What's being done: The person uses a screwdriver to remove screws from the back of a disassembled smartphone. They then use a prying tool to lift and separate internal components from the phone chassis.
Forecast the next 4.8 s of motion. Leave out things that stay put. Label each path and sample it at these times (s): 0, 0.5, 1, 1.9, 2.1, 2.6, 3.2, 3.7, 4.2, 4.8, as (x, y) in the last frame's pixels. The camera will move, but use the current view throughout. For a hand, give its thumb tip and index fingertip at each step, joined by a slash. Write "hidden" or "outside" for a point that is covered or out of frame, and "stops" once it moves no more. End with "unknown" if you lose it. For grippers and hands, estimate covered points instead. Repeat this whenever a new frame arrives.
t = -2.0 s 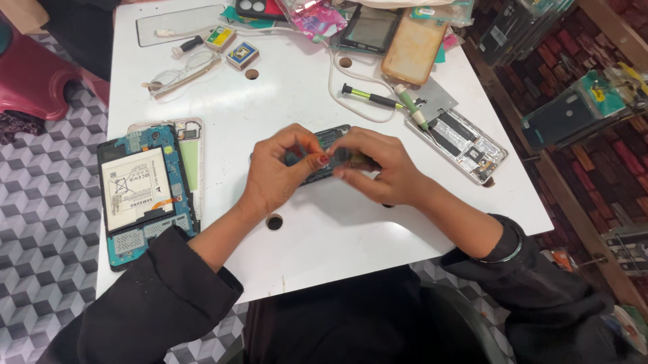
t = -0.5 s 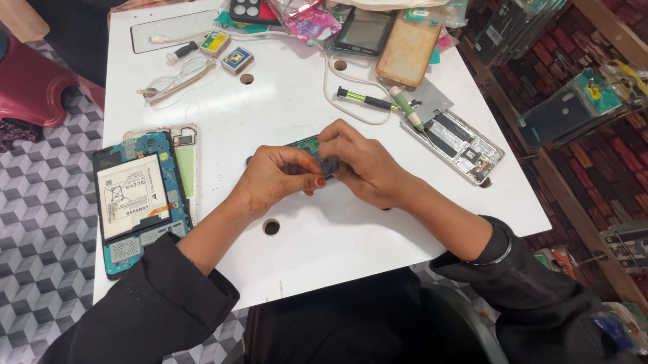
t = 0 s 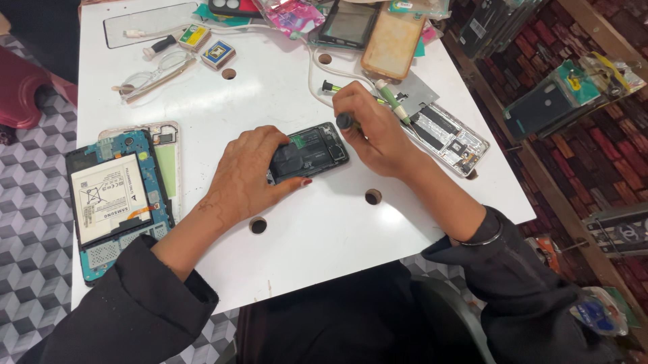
green and black precision screwdriver: (348, 122) (348, 119) (349, 119) (349, 131) (349, 134) (345, 131) (343, 129) (343, 130) (344, 132) (315, 165)
left hand: (305, 185)/(287, 144) (304, 185)/(288, 139) (305, 184)/(289, 139) (305, 186)/(290, 140) (307, 185)/(290, 140) (273, 205)/(250, 132) (260, 213)/(252, 137) (261, 212)/(253, 139) (263, 213)/(253, 141) (284, 208)/(271, 147)
right hand: (336, 123)/(339, 117) (341, 123)/(340, 112) (340, 123)/(337, 112) (338, 137)/(336, 126) (340, 142)/(337, 131) (337, 137)/(336, 126) (335, 137)/(334, 129) (336, 137)/(333, 129) (337, 139)/(333, 131) (313, 174)/(302, 163)

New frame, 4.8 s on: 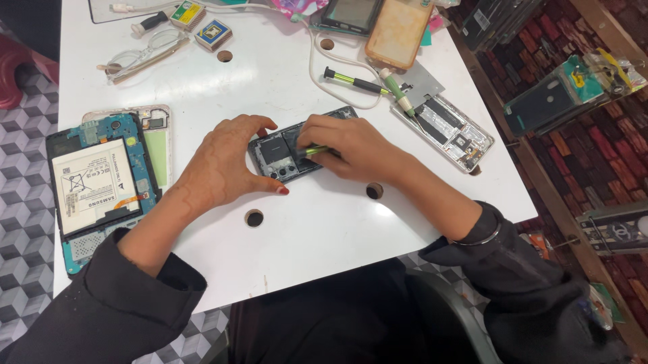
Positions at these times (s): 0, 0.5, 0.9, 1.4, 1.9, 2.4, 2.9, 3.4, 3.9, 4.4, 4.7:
green and black precision screwdriver: (318, 151) (308, 152) (310, 152) (310, 151) (313, 149) (313, 151) (327, 131) (320, 119) (321, 119) (309, 134) (310, 129)
left hand: (284, 195)/(272, 130) (286, 194)/(274, 130) (287, 194)/(275, 130) (288, 195)/(274, 130) (288, 195)/(275, 131) (288, 195)/(275, 131) (288, 194)/(276, 132) (289, 194)/(276, 133) (288, 195)/(276, 133) (290, 194)/(280, 138) (309, 175)/(302, 150)
right hand: (315, 160)/(304, 148) (308, 159)/(297, 151) (308, 160)/(295, 150) (307, 162)/(296, 151) (315, 157)/(303, 149) (315, 160)/(304, 151) (308, 135)/(305, 121) (323, 120)/(342, 85) (322, 122)/(340, 87) (311, 145)/(315, 114) (306, 146)/(323, 104)

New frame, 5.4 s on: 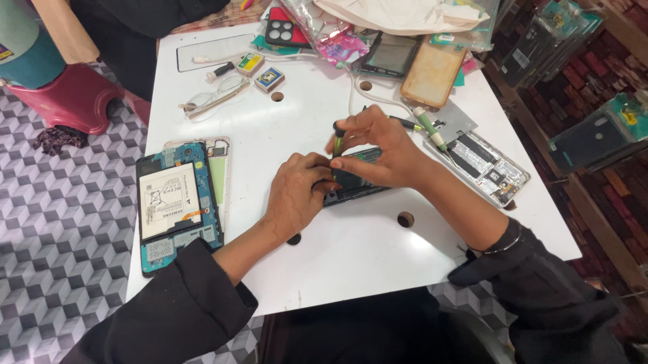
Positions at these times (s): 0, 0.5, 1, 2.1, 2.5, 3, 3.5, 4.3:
green and black precision screwdriver: (337, 145) (346, 156) (335, 167) (339, 162) (334, 162) (362, 126) (368, 122) (367, 120)
left hand: (331, 186)/(333, 181) (337, 193)/(329, 185) (328, 193)/(330, 183) (328, 206)/(324, 184) (327, 213)/(321, 173) (329, 212)/(325, 183) (330, 211)/(325, 197) (328, 209)/(323, 194)
right hand: (339, 163)/(344, 130) (344, 175)/(360, 140) (336, 175)/(342, 155) (332, 180)/(355, 149) (334, 170)/(343, 147) (352, 130)/(378, 96) (357, 126)/(381, 93) (355, 126)/(372, 95)

